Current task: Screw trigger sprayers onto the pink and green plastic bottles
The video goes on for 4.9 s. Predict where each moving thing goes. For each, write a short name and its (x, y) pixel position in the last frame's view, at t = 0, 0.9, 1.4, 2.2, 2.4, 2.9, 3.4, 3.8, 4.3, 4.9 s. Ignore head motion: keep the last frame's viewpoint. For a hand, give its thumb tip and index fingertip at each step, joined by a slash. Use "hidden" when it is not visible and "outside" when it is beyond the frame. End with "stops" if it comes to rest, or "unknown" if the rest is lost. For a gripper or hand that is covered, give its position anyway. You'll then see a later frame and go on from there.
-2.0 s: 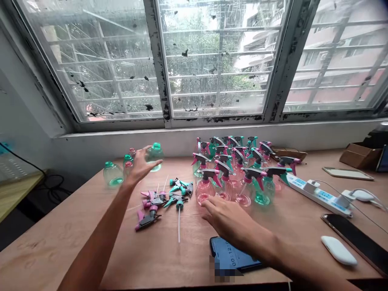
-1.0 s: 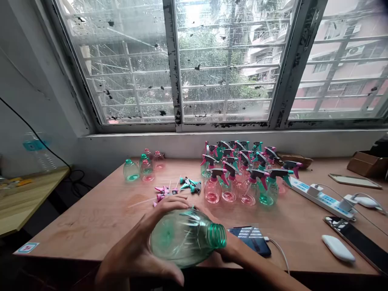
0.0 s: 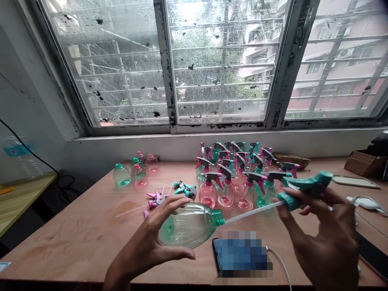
green plastic bottle: (189, 226) (196, 214) (200, 210) (206, 206) (204, 206) (203, 210) (204, 220) (207, 222) stops
green and grey trigger sprayer: (303, 192) (259, 193) (258, 208) (276, 225) (272, 237) (277, 241) (281, 240) (280, 227) (281, 225) (278, 217)
left hand: (195, 261)/(192, 202) (206, 240)/(198, 193) (214, 244)/(184, 183) (197, 220)/(182, 184) (202, 230)/(182, 183) (205, 235)/(181, 181) (204, 257)/(183, 183) (198, 268)/(182, 185) (203, 267)/(183, 191) (193, 231)/(176, 189)
right hand: (278, 202)/(280, 191) (247, 208)/(247, 194) (241, 218)/(238, 202) (235, 221)/(237, 211) (232, 225)/(235, 215) (232, 226)/(238, 216) (233, 233)/(238, 220) (241, 227)/(243, 217) (242, 228)/(246, 218) (244, 223)/(243, 217)

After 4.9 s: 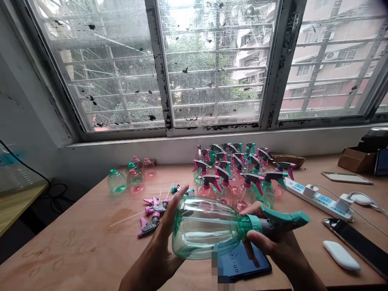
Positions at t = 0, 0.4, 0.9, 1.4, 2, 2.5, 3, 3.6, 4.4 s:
green plastic bottle: (207, 228) (208, 229) (207, 228) (207, 227) (205, 225) (205, 219) stops
green and grey trigger sprayer: (276, 221) (278, 223) (279, 228) (283, 233) (281, 232) (276, 229) (282, 231) (286, 233) (288, 245)
left hand: (192, 238)/(172, 196) (200, 272)/(177, 195) (203, 267)/(182, 194) (203, 250)/(186, 192) (204, 259)/(182, 191) (202, 248)/(182, 190) (203, 247)/(184, 190) (207, 245)/(183, 187) (208, 255)/(180, 189)
right hand: (243, 228)/(242, 221) (243, 230)/(242, 221) (242, 234)/(244, 222) (244, 239)/(244, 227) (241, 239)/(242, 227) (238, 234)/(240, 224) (242, 232)/(243, 222) (247, 236)/(246, 222) (241, 239)/(242, 227)

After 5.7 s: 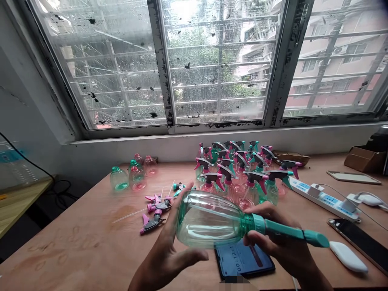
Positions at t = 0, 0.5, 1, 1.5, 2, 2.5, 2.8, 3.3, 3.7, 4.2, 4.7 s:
green and grey trigger sprayer: (286, 231) (283, 229) (282, 228) (279, 226) (280, 226) (281, 225) (286, 225) (283, 222) stops
left hand: (207, 254)/(185, 188) (209, 254)/(184, 188) (200, 241)/(178, 190) (205, 244)/(180, 188) (210, 263)/(179, 189) (204, 249)/(179, 189) (203, 243)/(178, 189) (207, 243)/(180, 188) (205, 244)/(179, 188) (206, 235)/(178, 185) (201, 234)/(180, 190)
right hand: (243, 228)/(245, 219) (241, 228)/(244, 218) (239, 227)/(242, 218) (241, 227)/(242, 221) (239, 226)/(241, 219) (242, 228)/(244, 220) (245, 226)/(247, 220) (245, 221)/(248, 219) (242, 222)/(246, 220) (245, 217)/(247, 216) (247, 220)/(247, 215)

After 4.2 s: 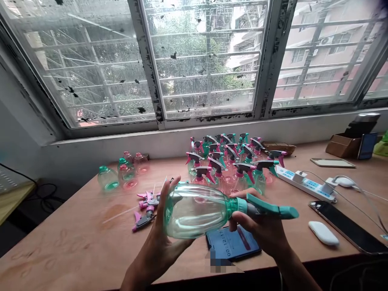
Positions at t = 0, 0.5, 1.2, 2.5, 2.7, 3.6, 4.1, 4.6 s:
green and grey trigger sprayer: (265, 209) (264, 208) (258, 209) (264, 204) (264, 209) (258, 205) (261, 208) (263, 206)
left hand: (195, 228)/(165, 182) (189, 228)/(166, 187) (200, 242)/(170, 182) (190, 236)/(164, 190) (196, 256)/(169, 186) (194, 240)/(169, 184) (197, 248)/(171, 187) (193, 238)/(169, 188)
right hand: (230, 209)/(233, 208) (231, 212)/(233, 206) (226, 216)/(231, 214) (232, 208)/(233, 205) (230, 211)/(232, 206) (227, 207)/(231, 208) (228, 214)/(232, 209) (232, 209)/(233, 209)

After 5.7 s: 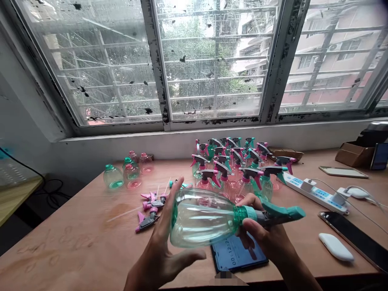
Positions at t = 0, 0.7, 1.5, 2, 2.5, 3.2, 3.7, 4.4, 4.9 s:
green plastic bottle: (204, 217) (208, 213) (207, 215) (203, 213) (205, 215) (210, 215) (208, 214) (208, 215) (210, 208)
green and grey trigger sprayer: (273, 215) (275, 212) (277, 217) (271, 215) (273, 215) (276, 210) (274, 210) (273, 212) (268, 202)
left hand: (204, 248)/(177, 187) (198, 234)/(174, 189) (197, 234)/(173, 188) (194, 231)/(173, 187) (206, 246)/(178, 185) (195, 234)/(176, 191) (199, 234)/(175, 187) (206, 245)/(182, 185) (193, 222)/(183, 187)
right hand: (241, 216)/(240, 218) (240, 214)/(241, 214) (240, 216)/(241, 213) (239, 215)/(239, 213) (242, 215)/(241, 213) (242, 212)/(242, 212) (242, 212)/(240, 214) (240, 215)/(241, 212) (238, 205)/(243, 217)

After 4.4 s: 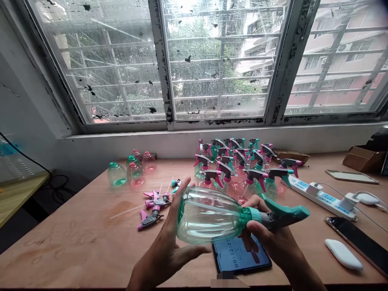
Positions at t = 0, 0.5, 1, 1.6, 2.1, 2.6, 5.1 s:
green plastic bottle: (210, 215) (217, 209) (217, 227) (211, 216) (242, 235) (307, 209) (293, 201)
green and grey trigger sprayer: (278, 215) (274, 204) (254, 199) (255, 199) (288, 207) (329, 186) (304, 175)
pink plastic bottle: (135, 174) (135, 174) (135, 174) (135, 174) (135, 174) (135, 174) (193, 220)
left hand: (208, 245)/(185, 184) (195, 222)/(186, 186) (184, 221)/(192, 206) (195, 230)/(190, 190) (203, 236)/(230, 233) (155, 172)/(148, 162) (193, 248)/(181, 198)
right hand: (244, 217)/(244, 213) (242, 207)/(246, 218) (237, 201)/(238, 223) (233, 201)/(246, 231) (260, 203)/(267, 231) (314, 186)/(326, 197) unknown

